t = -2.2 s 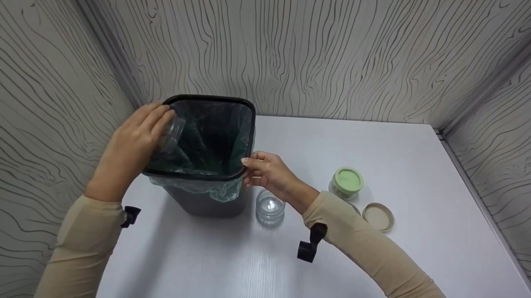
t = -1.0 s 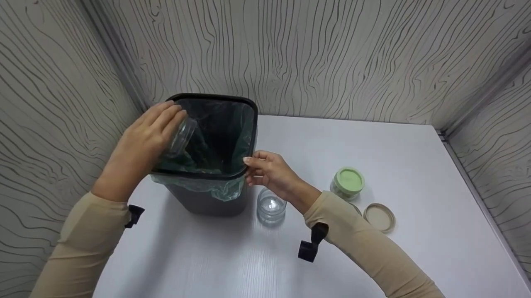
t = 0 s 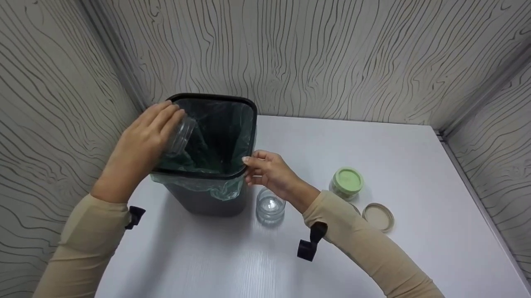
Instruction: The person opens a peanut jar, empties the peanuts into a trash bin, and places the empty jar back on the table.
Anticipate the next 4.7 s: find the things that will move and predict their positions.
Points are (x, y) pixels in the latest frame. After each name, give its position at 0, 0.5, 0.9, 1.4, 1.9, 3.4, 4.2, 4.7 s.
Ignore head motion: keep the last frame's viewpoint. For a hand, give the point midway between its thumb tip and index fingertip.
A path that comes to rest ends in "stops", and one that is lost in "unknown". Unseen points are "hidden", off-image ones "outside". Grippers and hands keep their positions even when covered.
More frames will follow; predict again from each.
clear plastic jar: (178, 134) (180, 135) (182, 134) (183, 135) (186, 137) (194, 142) (205, 146) (213, 148)
left hand: (177, 128) (177, 128) (178, 133) (182, 139) (187, 144) (196, 150) (207, 155) (216, 157)
right hand: (253, 170) (252, 169) (253, 169) (254, 171) (259, 173) (276, 188) (289, 197) (293, 201)

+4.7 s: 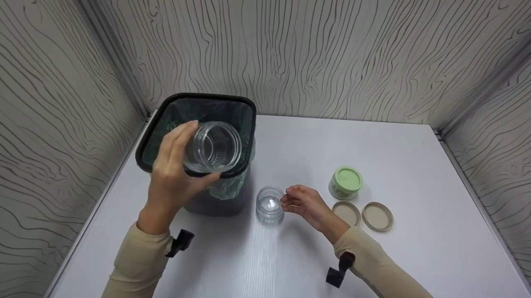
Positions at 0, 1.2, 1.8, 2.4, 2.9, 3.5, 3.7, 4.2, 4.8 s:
clear plastic jar: (212, 147) (243, 152) (259, 158) (274, 172) (282, 181) (291, 188) (293, 191) (299, 196) (303, 198)
left hand: (215, 156) (247, 160) (262, 168) (277, 180) (286, 189) (296, 193) (300, 196) (306, 202) (309, 204)
right hand: (292, 200) (298, 206) (300, 207) (307, 207) (319, 203) (329, 201) (331, 201) (335, 201) (336, 202)

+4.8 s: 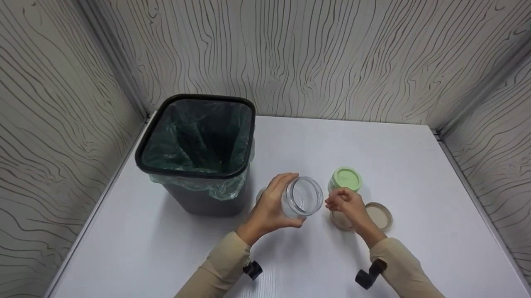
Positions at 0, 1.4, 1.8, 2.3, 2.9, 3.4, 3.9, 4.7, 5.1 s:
clear plastic jar: (302, 198) (314, 207) (313, 210) (314, 209) (316, 211) (315, 209) stops
left hand: (308, 204) (319, 214) (318, 218) (319, 217) (321, 218) (320, 216) (318, 215) stops
right hand: (335, 203) (342, 201) (344, 201) (344, 202) (344, 203) (345, 203) (347, 203) (351, 205) (352, 205)

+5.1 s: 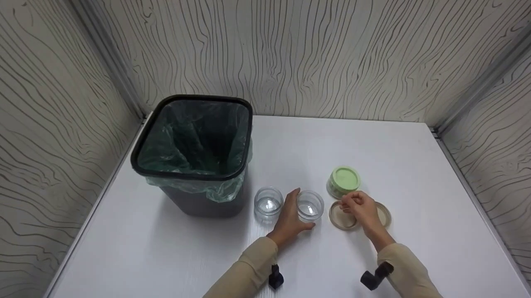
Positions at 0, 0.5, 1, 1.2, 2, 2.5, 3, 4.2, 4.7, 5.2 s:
left hand: (314, 214) (315, 212) (316, 209) (315, 209) (311, 205) (306, 201) (302, 199) stops
right hand: (350, 204) (352, 205) (354, 206) (355, 205) (358, 191) (355, 186) stops

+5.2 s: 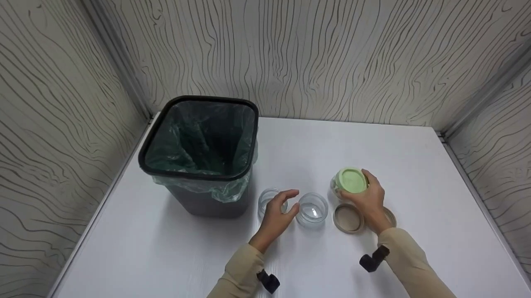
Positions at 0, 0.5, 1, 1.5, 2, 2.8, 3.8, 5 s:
clear jar with peanuts: (341, 187) (337, 184) (331, 183) (322, 181) (315, 181) (306, 186) (297, 192) (295, 196)
green jar lid: (352, 180) (350, 179) (344, 179) (335, 179) (329, 179) (320, 183) (309, 189) (310, 193)
left hand: (305, 204) (305, 205) (306, 202) (307, 197) (307, 194) (311, 197) (310, 198) (310, 204)
right hand: (359, 188) (355, 186) (350, 185) (341, 186) (334, 185) (325, 188) (314, 195) (313, 201)

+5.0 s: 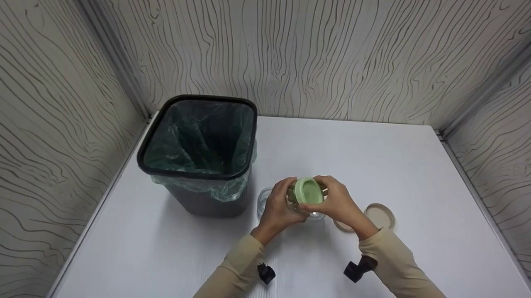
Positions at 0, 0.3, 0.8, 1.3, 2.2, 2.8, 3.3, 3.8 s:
green jar lid: (309, 192) (310, 194) (310, 192) (310, 194) (313, 199) (314, 196) (320, 192) (326, 189)
right hand: (312, 200) (313, 202) (312, 199) (311, 201) (315, 207) (315, 203) (321, 201) (326, 196)

